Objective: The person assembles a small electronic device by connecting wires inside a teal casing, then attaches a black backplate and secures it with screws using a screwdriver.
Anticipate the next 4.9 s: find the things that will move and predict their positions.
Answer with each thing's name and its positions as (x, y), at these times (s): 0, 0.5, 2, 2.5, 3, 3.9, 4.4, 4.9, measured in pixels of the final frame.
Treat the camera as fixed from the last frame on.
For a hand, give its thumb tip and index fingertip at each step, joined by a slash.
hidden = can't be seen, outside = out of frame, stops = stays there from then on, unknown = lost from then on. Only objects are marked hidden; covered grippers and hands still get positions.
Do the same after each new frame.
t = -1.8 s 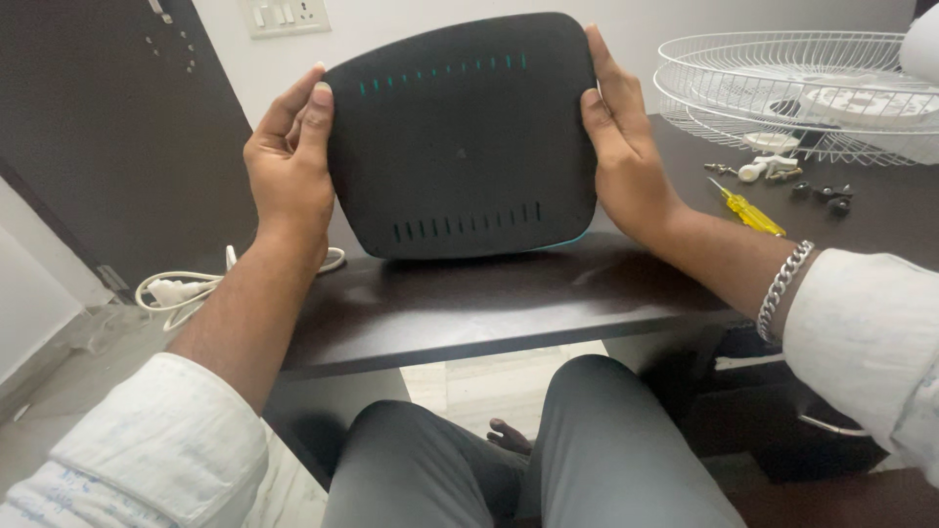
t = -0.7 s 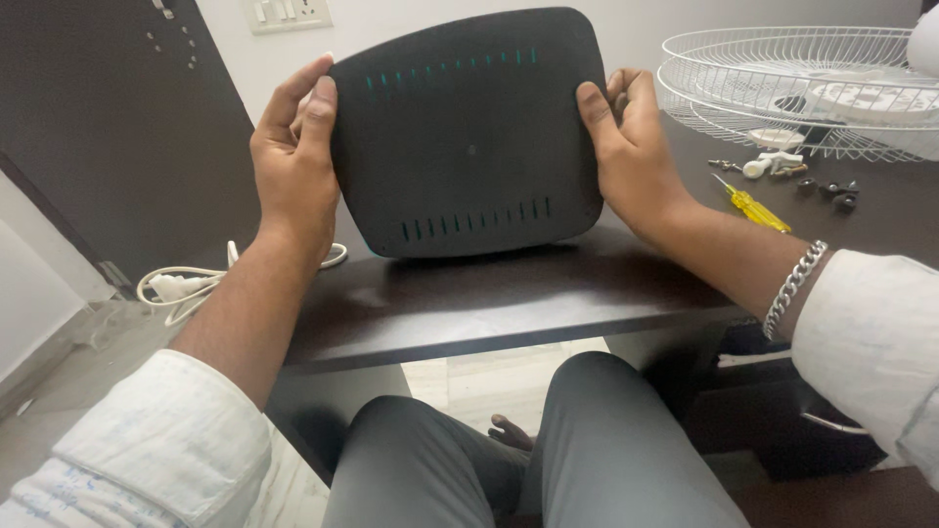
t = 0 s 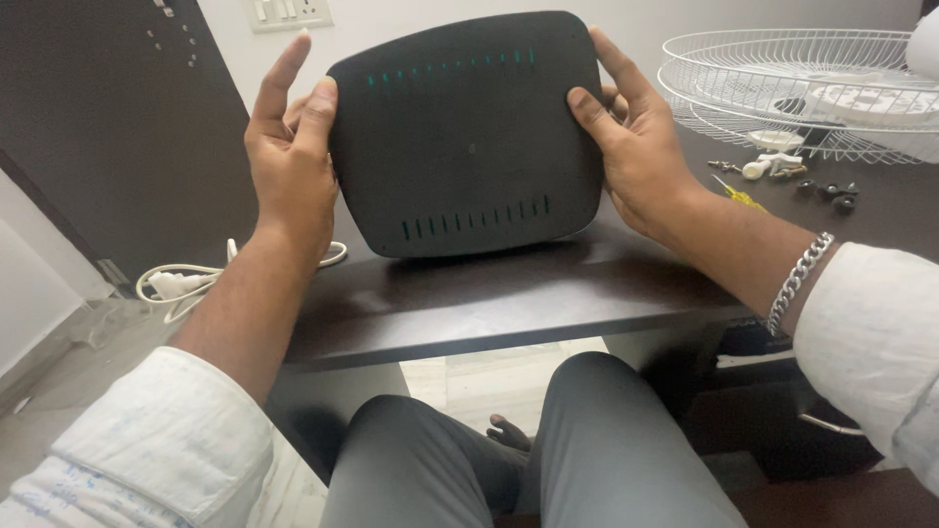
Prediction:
black vented backplate on teal casing: (469, 139) (470, 143) (454, 143) (456, 144) (467, 140) (469, 155) (465, 159) (462, 153)
small black rubber foot with screw: (850, 191) (850, 191) (856, 190) (810, 102) (552, 93) (528, 97) (527, 95) (550, 75)
left hand: (326, 98)/(322, 59) (431, 64)/(392, 22) (514, 48)/(433, 19) (517, 47)/(438, 24) (528, 49)/(455, 20) (540, 74)/(460, 42) (531, 74)/(451, 48) (526, 71)/(445, 36)
right hand: (575, 100)/(589, 37) (570, 104)/(584, 37) (865, 200)/(862, 189) (815, 117)/(822, 102) (572, 112)/(573, 85) (552, 113)/(550, 84) (561, 117)/(545, 79) (583, 91)/(576, 56)

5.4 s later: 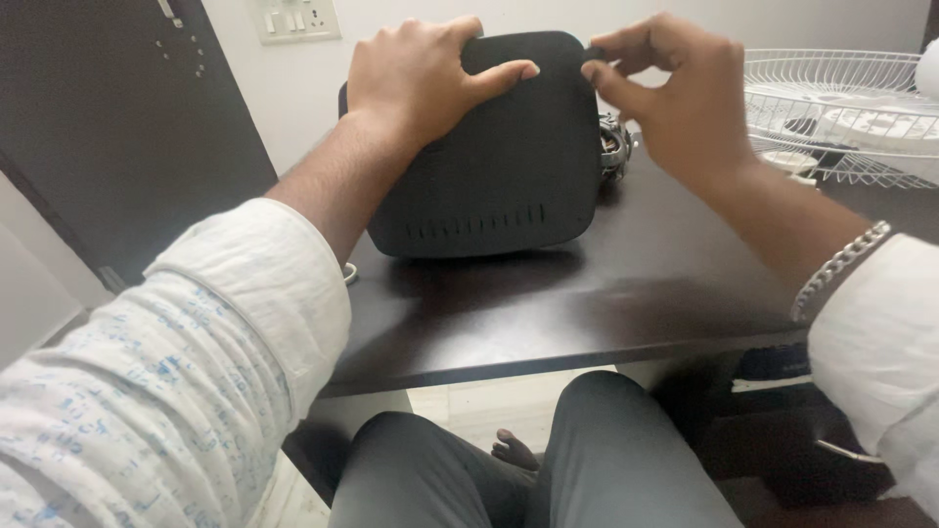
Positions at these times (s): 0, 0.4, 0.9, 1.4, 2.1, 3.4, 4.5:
black vented backplate on teal casing: (475, 148) (481, 151) (493, 159) (478, 158) (478, 163) (472, 168) (467, 160)
small black rubber foot with screw: (593, 56) (612, 88) (607, 101) (582, 73) (573, 66) (571, 76) (570, 68)
left hand: (532, 80)/(469, 42) (537, 75)/(467, 54) (549, 89)/(502, 47) (540, 88)/(519, 38) (538, 85)/(527, 40) (542, 100)/(554, 40) (572, 92)/(567, 57)
right hand: (592, 66)/(600, 46) (613, 100)/(618, 82) (609, 108)/(605, 96) (586, 79)/(583, 73) (574, 70)/(572, 71) (574, 81)/(567, 77) (584, 75)/(596, 61)

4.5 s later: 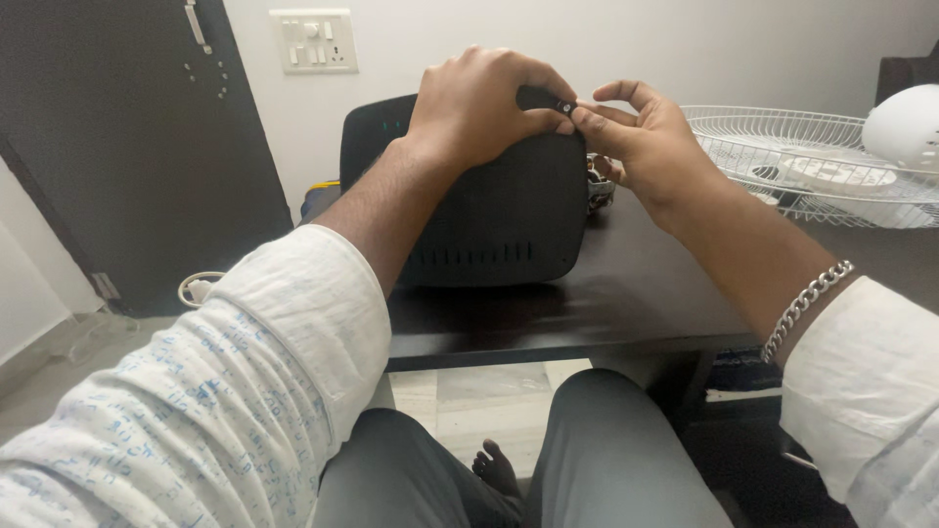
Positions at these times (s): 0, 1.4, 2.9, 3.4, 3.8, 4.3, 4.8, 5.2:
small black rubber foot with screw: (565, 107) (564, 105) (572, 100) (574, 98) (573, 100) (577, 99) (582, 95) (574, 98)
yellow screwdriver: hidden (668, 81) (630, 91) (622, 86) (630, 78) (637, 208) (639, 254) (680, 245)
left hand: (566, 129)/(562, 97) (569, 130)/(560, 101) (584, 119)/(568, 97) (582, 115)/(564, 99) (580, 114)/(563, 98) (583, 107)/(566, 94) (583, 109)/(569, 96) (581, 118)/(569, 91)
right hand: (578, 114)/(589, 101) (648, 104)/(655, 77) (600, 107)/(622, 65) (622, 84)/(630, 58) (605, 102)/(616, 41) (555, 207)/(584, 157) (619, 225)/(615, 216) (658, 240)/(654, 207)

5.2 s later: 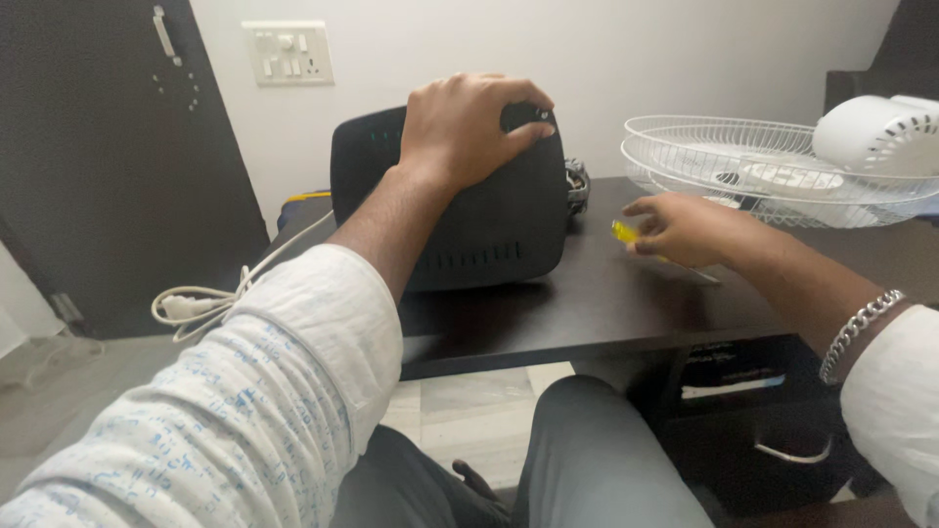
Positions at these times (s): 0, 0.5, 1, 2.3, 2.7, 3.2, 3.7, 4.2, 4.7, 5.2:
yellow screwdriver: (646, 246) (615, 95) (599, 107) (554, 97) (553, 94) (555, 87) (552, 103) (549, 114) (546, 124) (545, 116)
right hand: (627, 243)/(623, 212) (604, 102)/(616, 67) (580, 116)/(594, 83) (567, 101)/(550, 54) (556, 99)/(546, 55) (558, 91)/(550, 56) (560, 107)/(548, 78) (547, 139)/(529, 120) (549, 134)/(539, 108) (548, 126)/(539, 82)

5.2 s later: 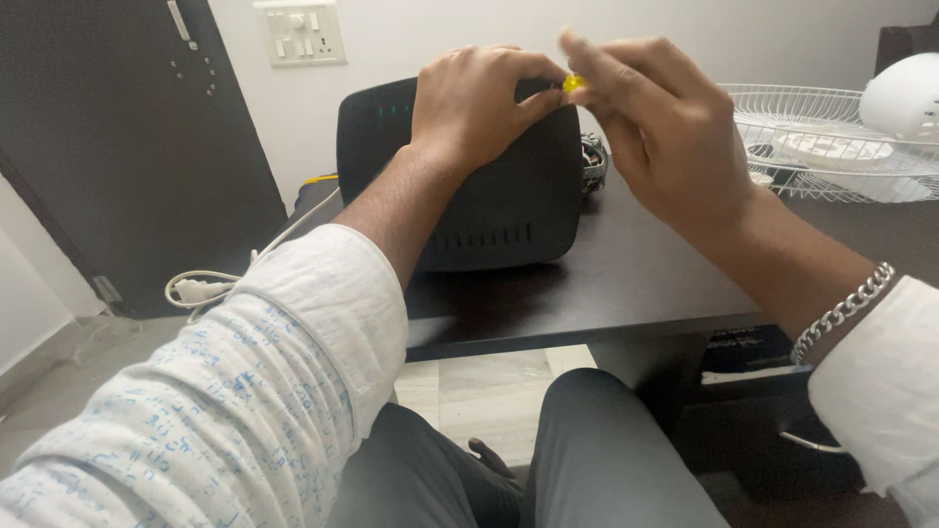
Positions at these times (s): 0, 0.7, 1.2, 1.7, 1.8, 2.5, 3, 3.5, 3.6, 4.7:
yellow screwdriver: (574, 84) (557, 82) (571, 79) (582, 77) (582, 78) (581, 95) (592, 53) (589, 66) (584, 69) (576, 79)
right hand: (576, 95)/(568, 45) (567, 86)/(538, 60) (539, 97)/(568, 61) (601, 75)/(582, 44) (586, 77)/(580, 55) (591, 108)/(578, 64) (567, 56)/(591, 29) (606, 66)/(585, 31) (591, 76)/(583, 49) (567, 92)/(571, 68)

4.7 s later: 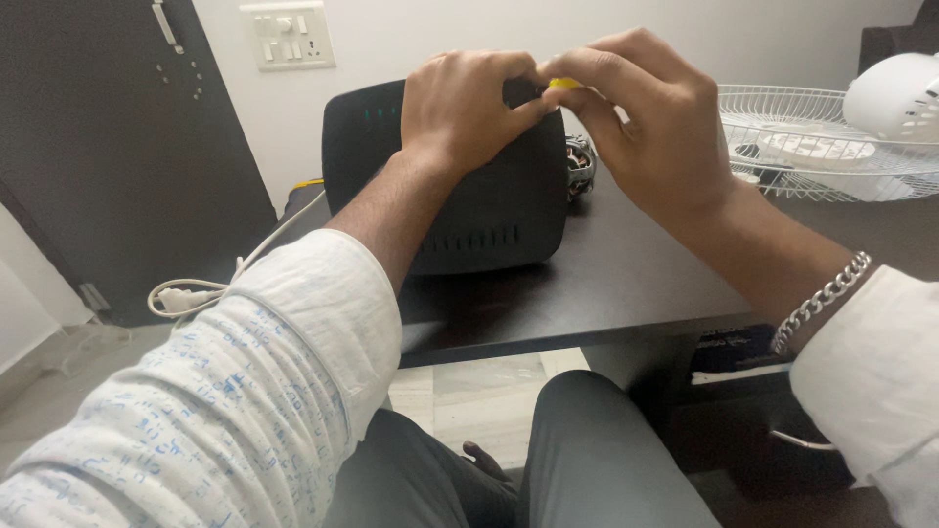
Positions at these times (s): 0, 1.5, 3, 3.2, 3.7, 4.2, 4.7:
yellow screwdriver: (562, 84) (567, 60) (600, 87) (604, 89) (598, 93) (575, 91) (598, 44)
left hand: (555, 104)/(531, 83) (563, 105)/(540, 84) (553, 103)/(544, 78) (548, 108)/(552, 78) (561, 104)/(546, 79) stops
right hand: (553, 96)/(556, 73) (557, 62)/(557, 31) (585, 101)/(599, 67) (583, 102)/(601, 68) (578, 107)/(600, 80) (555, 109)/(570, 78) (597, 51)/(598, 52)

